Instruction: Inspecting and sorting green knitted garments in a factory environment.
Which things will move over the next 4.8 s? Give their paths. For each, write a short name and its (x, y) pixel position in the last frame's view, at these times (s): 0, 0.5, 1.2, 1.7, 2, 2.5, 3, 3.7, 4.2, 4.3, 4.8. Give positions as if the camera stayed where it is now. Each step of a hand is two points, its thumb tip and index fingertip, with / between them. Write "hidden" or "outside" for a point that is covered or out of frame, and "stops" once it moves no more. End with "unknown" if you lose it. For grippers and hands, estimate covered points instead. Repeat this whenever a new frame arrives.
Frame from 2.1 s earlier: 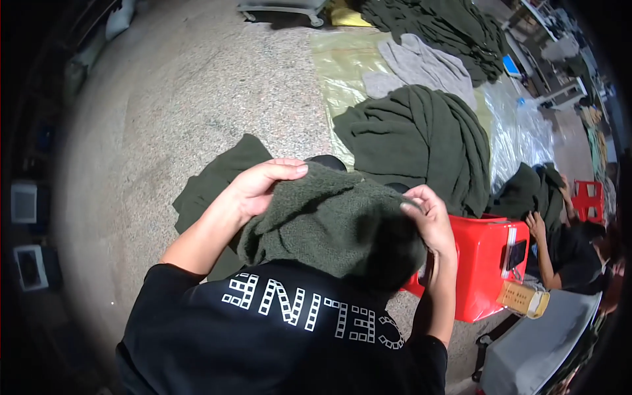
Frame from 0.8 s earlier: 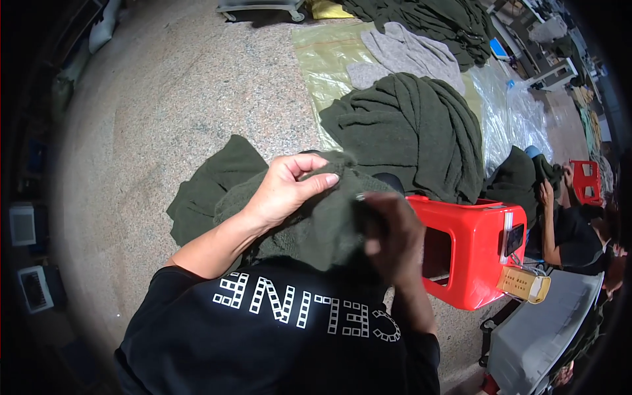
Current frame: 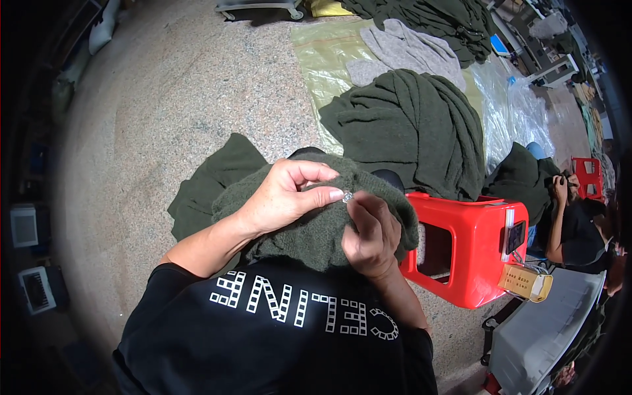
dark green knitted cardigan with jeweled buttons: (318, 219) (323, 224) (328, 219) (330, 208) (331, 212) (329, 210) (330, 213) (330, 214) (326, 213) (325, 213) (331, 216)
left hand: (335, 196)/(341, 188) (323, 209)/(334, 201) (322, 193)/(331, 188) (289, 160)/(293, 155) (306, 180)/(314, 179) (304, 224)/(326, 206) (293, 238)/(320, 218) (349, 195)/(350, 192) (348, 204)/(351, 193) (345, 204)/(350, 191) (325, 208)/(337, 202)
right hand: (355, 215)/(352, 199) (355, 220)/(353, 200) (368, 205)/(366, 190) (431, 210)/(426, 191) (436, 208)/(436, 188) (421, 197)/(421, 179) (406, 191)/(403, 176) (371, 216)/(370, 204) (360, 211)/(362, 204) (359, 212)/(360, 205) (359, 224)/(356, 204)

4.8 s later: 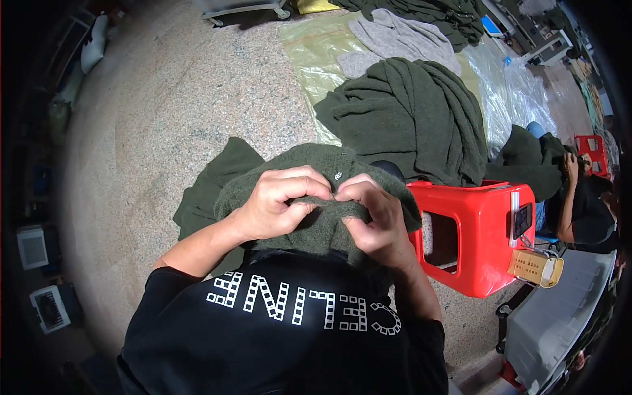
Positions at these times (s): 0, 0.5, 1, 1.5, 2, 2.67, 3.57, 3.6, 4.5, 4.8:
dark green knitted cardigan with jeweled buttons: (321, 212) (315, 211) (314, 210) (315, 208) (315, 204) (314, 202) (301, 205) (301, 205) (307, 206) (309, 206)
left hand: (315, 204)/(326, 197) (304, 205)/(322, 205) (304, 201)/(317, 197) (305, 196)/(320, 195) (307, 194)/(321, 190) (318, 194)/(326, 192) (315, 184)/(323, 179) (314, 185)/(322, 182) (312, 194)/(320, 196) (315, 187)/(320, 190)
right hand: (350, 218)/(344, 198) (345, 218)/(342, 200) (341, 214)/(342, 195) (343, 208)/(342, 193) (344, 201)/(342, 189) (347, 196)/(339, 184) (344, 196)/(337, 186) (344, 198)/(337, 186) (340, 212)/(331, 193) (342, 209)/(329, 195)

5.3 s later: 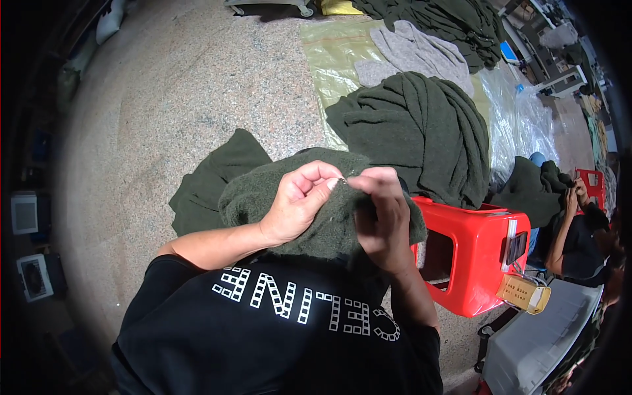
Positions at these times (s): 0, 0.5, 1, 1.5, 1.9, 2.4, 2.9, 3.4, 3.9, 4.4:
dark green knitted cardigan with jeweled buttons: (326, 212) (318, 202) (314, 218) (248, 208) (294, 202) (303, 201) hidden hidden hidden hidden
dark green knitted cardigan with jeweled buttons: (416, 133) (416, 133) (416, 133) (416, 133) (416, 133) (416, 133) (427, 136) (458, 134) (467, 146) (386, 175)
left hand: (334, 186)/(340, 186) (334, 216)/(341, 198) (278, 264)/(280, 271) (311, 214)/(297, 156) (260, 167)/(270, 144) (258, 151)/(267, 136) unknown
right hand: (362, 207)/(356, 182) (341, 218)/(343, 201) (341, 193)/(325, 155) (318, 193)/(297, 184) (354, 147)/(350, 138) (340, 155)/(331, 139) (457, 184)/(457, 186) (457, 132)/(455, 132) (460, 178)/(478, 170) (471, 203)/(497, 184)

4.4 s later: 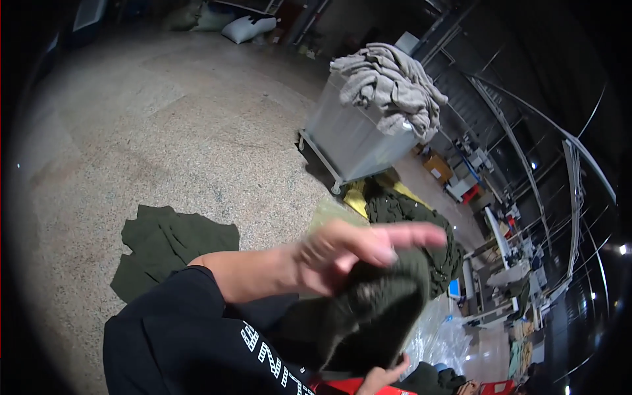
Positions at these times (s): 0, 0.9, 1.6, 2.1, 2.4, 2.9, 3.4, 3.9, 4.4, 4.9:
dark green knitted cardigan with jeweled buttons: (370, 311) (300, 282) (254, 254) (261, 250) (269, 292) (264, 290) (254, 305) (294, 314) (321, 346) (319, 345)
left hand: (379, 265)/(430, 252) (308, 197)/(327, 209) (230, 141)/(256, 146) (177, 128)/(198, 125) (183, 190)/(191, 192) (228, 230)/(234, 233) (142, 259)/(142, 284) (293, 294)/(292, 291) (280, 328)/(286, 323) (290, 332)/(293, 333)
right hand: (386, 359)/(406, 351) (314, 306)/(319, 293) (302, 288)/(300, 273) (412, 338)/(417, 327) (424, 375)/(430, 369) (351, 347)/(356, 341) (301, 307)/(293, 297) (320, 321)/(322, 318) (321, 369)/(324, 367) (295, 363)/(314, 358)

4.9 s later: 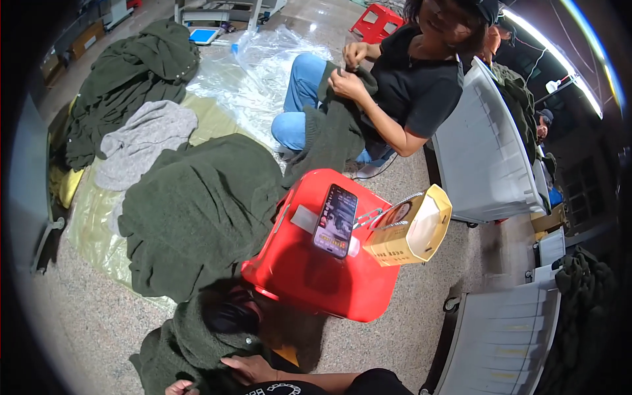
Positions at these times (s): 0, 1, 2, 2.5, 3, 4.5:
dark green knitted cardigan with jeweled buttons: (202, 341) (201, 340) outside outside outside outside
left hand: (195, 389)/(195, 384) (201, 388)/(201, 385) outside outside outside outside
right hand: (233, 373)/(221, 358) (239, 373)/(229, 357) outside outside outside outside

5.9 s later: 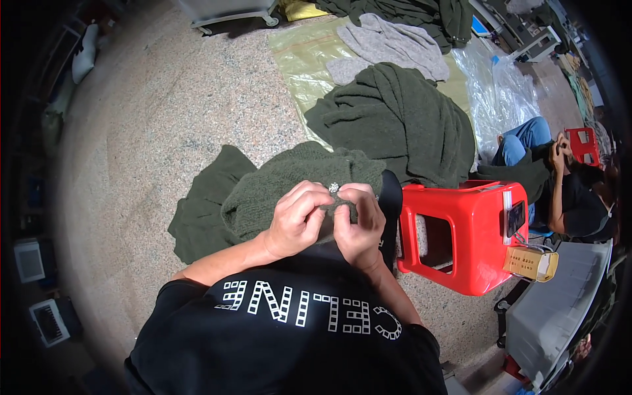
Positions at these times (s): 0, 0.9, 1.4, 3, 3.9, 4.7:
dark green knitted cardigan with jeweled buttons: (301, 193) (316, 200) (283, 234) (313, 198) (309, 196) (317, 197)
left hand: (322, 206)/(328, 200) (280, 209)/(282, 203) (254, 215)/(280, 199) (324, 211)/(329, 199) (322, 201)/(327, 199) (277, 208)/(275, 198)
right hand: (344, 206)/(343, 194) (420, 195)/(413, 177) (424, 340)/(417, 340) (345, 217)/(339, 207) (344, 209)/(344, 199) (383, 219)/(380, 215)

